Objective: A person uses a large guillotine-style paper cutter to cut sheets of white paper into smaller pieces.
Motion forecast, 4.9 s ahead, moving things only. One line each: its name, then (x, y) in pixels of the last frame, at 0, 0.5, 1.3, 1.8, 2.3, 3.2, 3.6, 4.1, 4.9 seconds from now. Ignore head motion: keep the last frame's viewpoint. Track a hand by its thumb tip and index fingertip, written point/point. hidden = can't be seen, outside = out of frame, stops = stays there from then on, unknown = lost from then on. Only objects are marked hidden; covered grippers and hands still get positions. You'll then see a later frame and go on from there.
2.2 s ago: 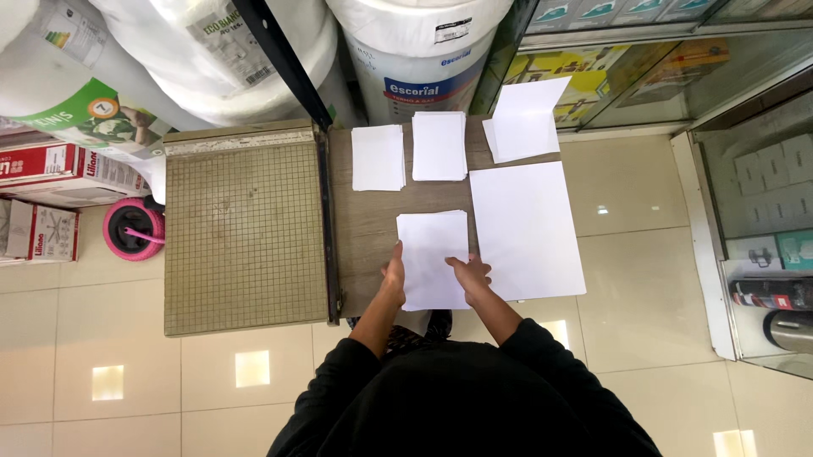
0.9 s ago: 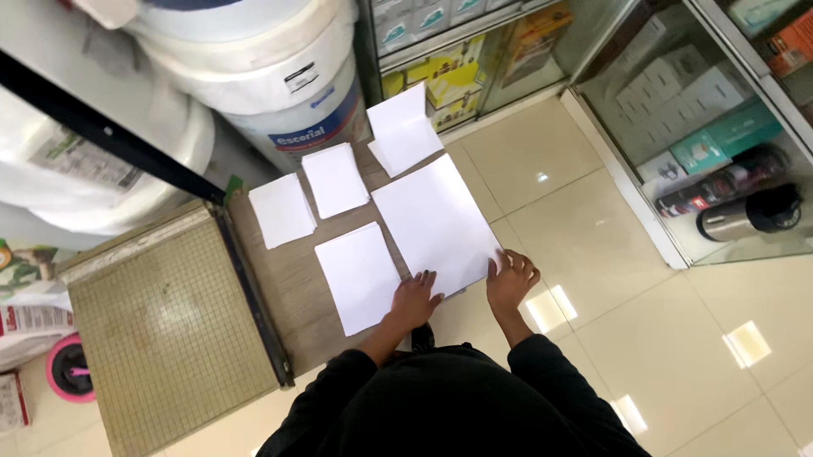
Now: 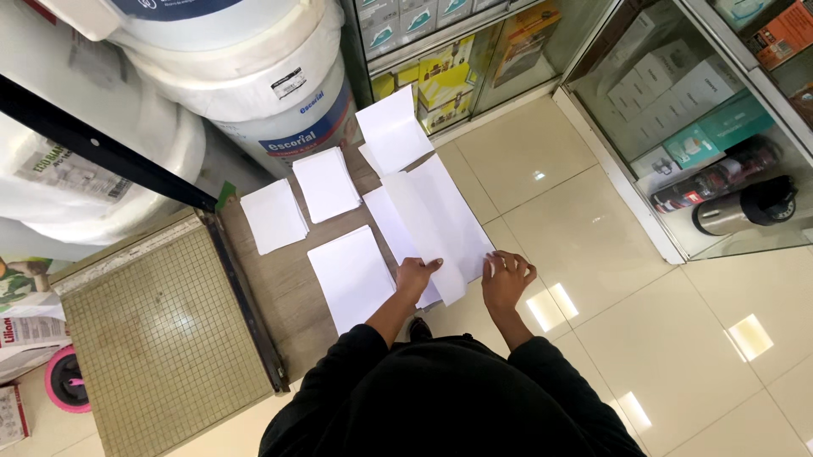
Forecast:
left hand: (440, 263)/(431, 273) (445, 262)/(438, 271) (441, 251)/(436, 257) (441, 250)/(439, 259) (438, 254)/(431, 258) (442, 262)/(439, 263) (441, 259)/(432, 258) stops
right hand: (486, 261)/(490, 255) (451, 273)/(453, 262) (440, 272)/(456, 241) (444, 273)/(457, 238) (443, 273)/(455, 236) (449, 241)/(456, 228) (442, 260)/(440, 248) (440, 268)/(445, 243) (437, 269)/(444, 242)

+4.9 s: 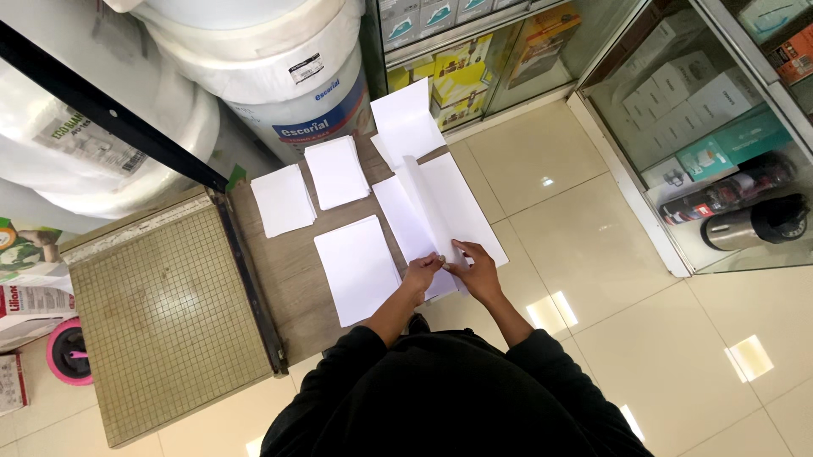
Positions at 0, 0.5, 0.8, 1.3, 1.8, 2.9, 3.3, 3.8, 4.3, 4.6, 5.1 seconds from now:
batch of white paper sheets: (427, 222) (426, 222) (426, 222) (427, 222) (414, 222) (441, 209) (430, 204) (246, 245) (150, 340) (169, 307) (236, 258)
left hand: (446, 255)/(441, 253) (444, 254)/(439, 251) (444, 255)/(439, 252) (446, 254)/(441, 252) (443, 261)/(442, 257) (397, 216)/(396, 200) (383, 218)/(378, 201) (241, 289)/(230, 286) (88, 406)/(70, 406) (114, 370)/(96, 369) (163, 320)/(168, 315)
right hand: (444, 265)/(452, 239) (443, 265)/(453, 238) (443, 264)/(454, 237) (447, 263)/(456, 236) (422, 246)/(445, 207) (466, 225)/(479, 204) (460, 220)/(471, 200) (327, 261)/(329, 234) (233, 304)/(249, 282) (269, 284)/(280, 274) (314, 258)/(315, 233)

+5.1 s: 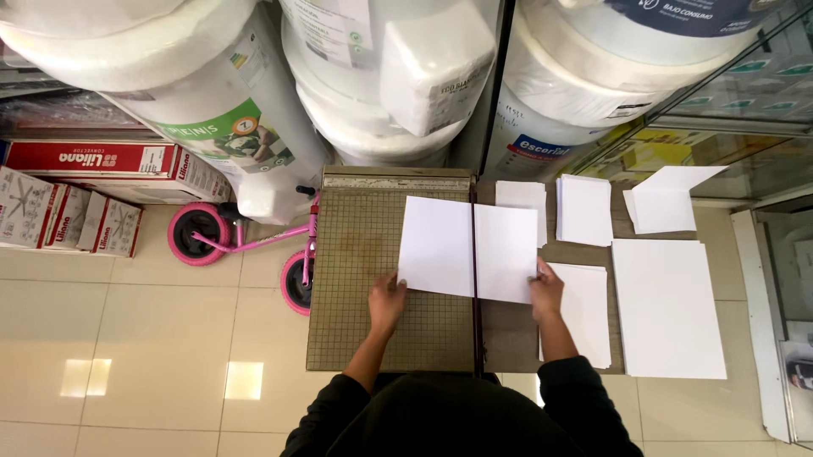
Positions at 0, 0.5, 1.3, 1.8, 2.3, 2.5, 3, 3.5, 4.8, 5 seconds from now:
black paper cutter blade arm: (494, 83) (494, 83) (494, 83) (494, 83) (505, 20) (517, 163) (491, 317) (480, 312) (499, 79) (499, 79)
batch of white paper sheets: (467, 249) (472, 237) (474, 232) (467, 238) (468, 235) (476, 241) (479, 254) (461, 257) (446, 240) (454, 252)
left hand: (397, 278)/(391, 272) (414, 275)/(412, 224) (416, 276)/(416, 222) (406, 274)/(407, 221) (412, 275)/(411, 221) (417, 279)/(419, 232) (417, 287)/(414, 239) (415, 290)/(415, 239) (423, 284)/(418, 233) (432, 295)/(428, 240)
right hand: (529, 280)/(538, 257) (532, 263)/(540, 239) (534, 259)/(541, 235) (525, 22)/(536, 5) outside (512, 146)/(549, 105) (481, 431)/(499, 408) (484, 435)/(501, 429) (493, 250)/(498, 248) (482, 273)/(487, 271)

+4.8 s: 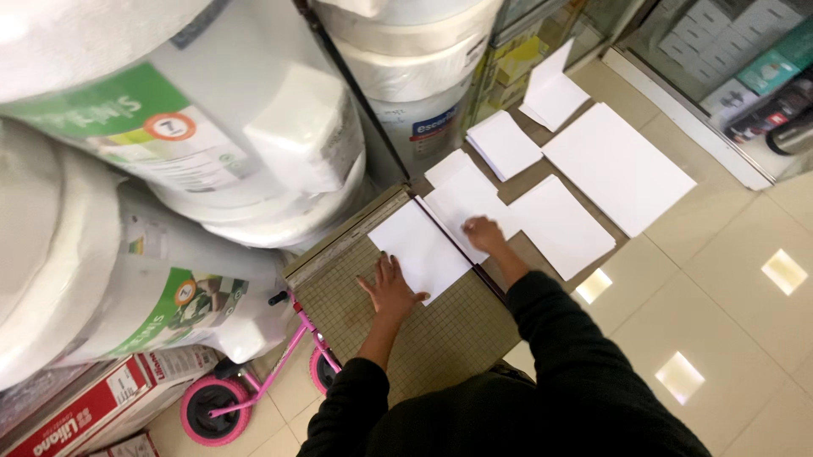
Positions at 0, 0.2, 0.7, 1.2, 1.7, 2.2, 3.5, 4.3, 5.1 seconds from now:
batch of white paper sheets: (419, 250) (432, 252) (563, 232) (573, 229) (579, 207) (579, 207) hidden hidden hidden
cut white paper half-sheets: (470, 209) (470, 209) (470, 209) (472, 219) (470, 215) (478, 187) (562, 232) (552, 232) (552, 232)
batch of white paper sheets: hidden hidden hidden hidden hidden hidden (621, 170) (625, 170) (601, 186)
left hand: (429, 295)/(394, 259) (443, 298)/(405, 259) (497, 269)/(486, 259) (493, 254)/(492, 239) (489, 257)/(488, 245) (492, 235)/(488, 224) (543, 232)/(525, 250) (633, 189)/(621, 193) (640, 199)/(605, 210)
right hand: (459, 225)/(461, 220) (464, 248)/(467, 243) (587, 240)/(590, 233) (579, 235)/(588, 228) (487, 209)/(489, 207) (490, 194)/(490, 192) (584, 223)/(579, 207) (681, 195)/(676, 187) (673, 208)/(671, 205)

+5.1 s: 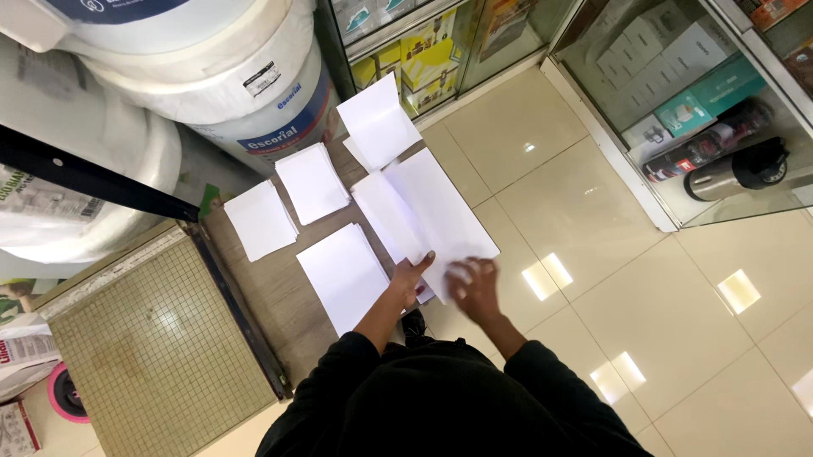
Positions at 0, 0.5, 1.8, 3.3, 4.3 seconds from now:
batch of white paper sheets: (413, 231) (410, 235) (411, 216) (117, 397) (173, 344)
left hand: (437, 255)/(419, 256) (438, 257)/(419, 259) (422, 273)/(406, 244) outside (110, 390)/(84, 377)
right hand: (457, 273)/(453, 271) (483, 254)/(498, 239) (453, 216)/(451, 202) (153, 377)/(155, 356) (224, 320)/(239, 293)

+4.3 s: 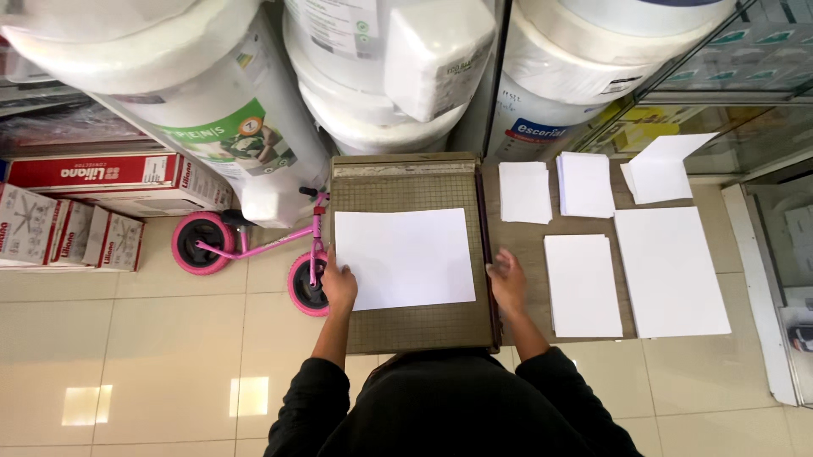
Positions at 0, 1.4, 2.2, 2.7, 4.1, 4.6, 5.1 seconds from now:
black paper cutter blade arm: (498, 76) (498, 76) (498, 76) (498, 76) (518, 288) (518, 284) (509, 283)
batch of white paper sheets: (404, 258) (486, 217) (486, 219) (483, 218) (483, 227) (488, 227) (460, 226)
left hand: (347, 267)/(333, 244) (436, 255)/(424, 199) (434, 256)/(425, 202) (429, 253)/(418, 196) (434, 261)/(421, 211) stops
right hand: (487, 264)/(501, 248) (548, 241)/(554, 225) (548, 242)/(554, 227) (533, 95)/(544, 84) (503, 391)/(518, 388) (515, 396)/(522, 386) (521, 395)/(534, 388)

